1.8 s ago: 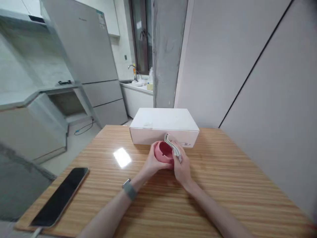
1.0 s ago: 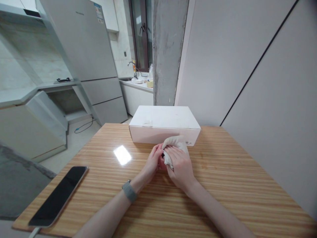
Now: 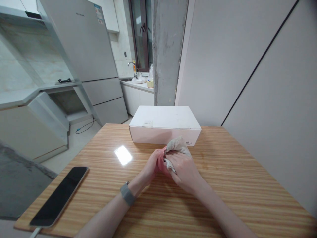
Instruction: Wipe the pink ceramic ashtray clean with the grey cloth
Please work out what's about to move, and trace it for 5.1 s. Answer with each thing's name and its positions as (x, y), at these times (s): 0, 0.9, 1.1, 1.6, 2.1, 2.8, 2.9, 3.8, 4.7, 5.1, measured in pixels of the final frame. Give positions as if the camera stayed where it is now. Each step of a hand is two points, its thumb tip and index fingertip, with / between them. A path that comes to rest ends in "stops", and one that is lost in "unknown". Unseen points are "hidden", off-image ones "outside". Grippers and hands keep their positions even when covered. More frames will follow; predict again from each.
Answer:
pink ceramic ashtray: (163, 164) (167, 172) (167, 171) (168, 170) (169, 169) (165, 168) (166, 170) (163, 156) (164, 167) (166, 170)
left hand: (164, 149)/(169, 152) (165, 151)/(170, 157) (166, 153)/(166, 157) (167, 152)/(171, 157) (168, 157)/(167, 158) (166, 153)/(170, 156) (166, 152)/(172, 157) (166, 154)/(166, 151) (164, 156)/(166, 157) (167, 164)/(170, 158)
right hand: (167, 165)/(162, 159) (168, 166)/(169, 174) (168, 166)/(171, 175) (168, 166)/(170, 172) (169, 165)/(170, 173) (168, 165)/(171, 173) (167, 167)/(171, 176) unknown

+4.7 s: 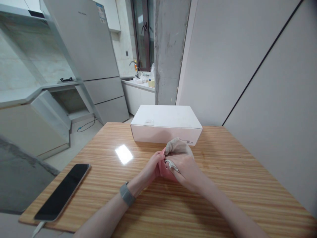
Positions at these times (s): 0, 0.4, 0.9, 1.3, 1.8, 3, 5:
pink ceramic ashtray: (164, 166) (167, 168) (167, 160) (166, 171) (166, 173) (166, 168) (166, 164)
grey cloth: (178, 150) (179, 152) (182, 151) (179, 153) (179, 155) (180, 153) (183, 156)
left hand: (165, 155)/(167, 155) (168, 162)/(171, 157) (168, 156)/(167, 155) (167, 153)/(167, 160) (166, 153)/(169, 163) (168, 155)/(165, 160) (168, 155)/(175, 158)
right hand: (168, 165)/(167, 171) (171, 171)/(168, 174) (172, 167)/(168, 170) (169, 174)/(168, 177) (170, 178)/(166, 178) (172, 174)/(169, 176) (171, 174)/(168, 172)

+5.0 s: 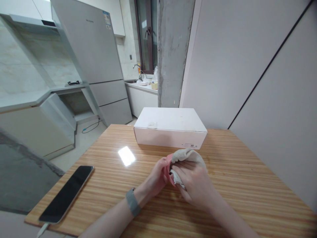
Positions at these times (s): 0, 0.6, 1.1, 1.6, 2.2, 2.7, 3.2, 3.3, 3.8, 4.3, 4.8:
pink ceramic ashtray: (169, 169) (169, 161) (168, 169) (168, 177) (168, 167) (170, 163) (170, 163) (170, 163) (169, 159) (175, 168) (170, 161)
grey cloth: (187, 161) (189, 158) (186, 160) (185, 162) (189, 160) (190, 158) (189, 160) (189, 157) (199, 153) (191, 154) (191, 157)
right hand: (175, 179)/(171, 177) (177, 172)/(170, 163) (175, 177)/(168, 169) (173, 183)/(167, 177) (175, 178)/(168, 169) (178, 175)/(170, 166) (176, 176)/(168, 169) (177, 172)/(168, 163) (209, 144)/(202, 142) (190, 152)/(184, 154) (192, 157)/(186, 152)

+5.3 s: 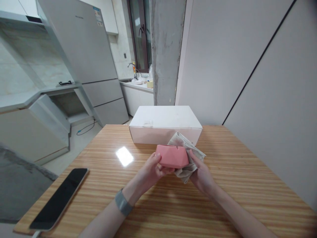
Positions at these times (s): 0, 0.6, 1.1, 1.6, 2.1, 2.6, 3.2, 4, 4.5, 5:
left hand: (160, 154)/(169, 150) (159, 152)/(163, 149) (164, 159)/(171, 149) (163, 154)/(164, 146) (165, 160)/(167, 146) (163, 154)/(165, 147) (162, 156)/(164, 148) (159, 151)/(166, 147) (163, 156)/(165, 148) (166, 158)/(159, 146)
right hand: (188, 148)/(179, 148) (188, 153)/(181, 151) (192, 148)/(182, 149) (192, 150)/(185, 148) (194, 147)/(184, 147) (193, 149)/(184, 148) (192, 149)/(181, 147) (193, 151)/(185, 149) (192, 152)/(183, 150) unknown

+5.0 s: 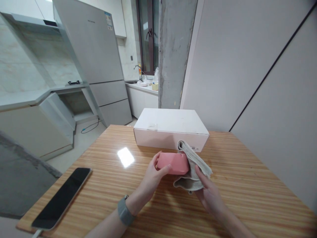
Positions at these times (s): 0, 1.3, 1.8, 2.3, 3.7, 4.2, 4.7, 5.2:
pink ceramic ashtray: (172, 163) (175, 163) (178, 164) (173, 163) (181, 162) (175, 166) (180, 164) (178, 167)
left hand: (170, 164)/(163, 151) (165, 158)/(166, 150) (168, 165)/(171, 151) (167, 161)/(161, 150) (166, 158)/(168, 149) (169, 166)/(166, 149) (167, 160)/(167, 150) (171, 168)/(168, 151)

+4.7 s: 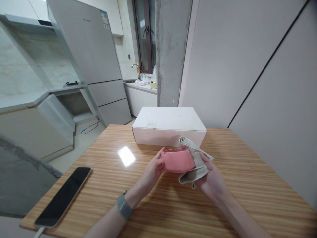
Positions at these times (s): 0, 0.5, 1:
pink ceramic ashtray: (178, 161) (176, 163) (172, 163)
left hand: (165, 156)/(166, 147) (169, 164)/(167, 148) (174, 167)/(162, 147)

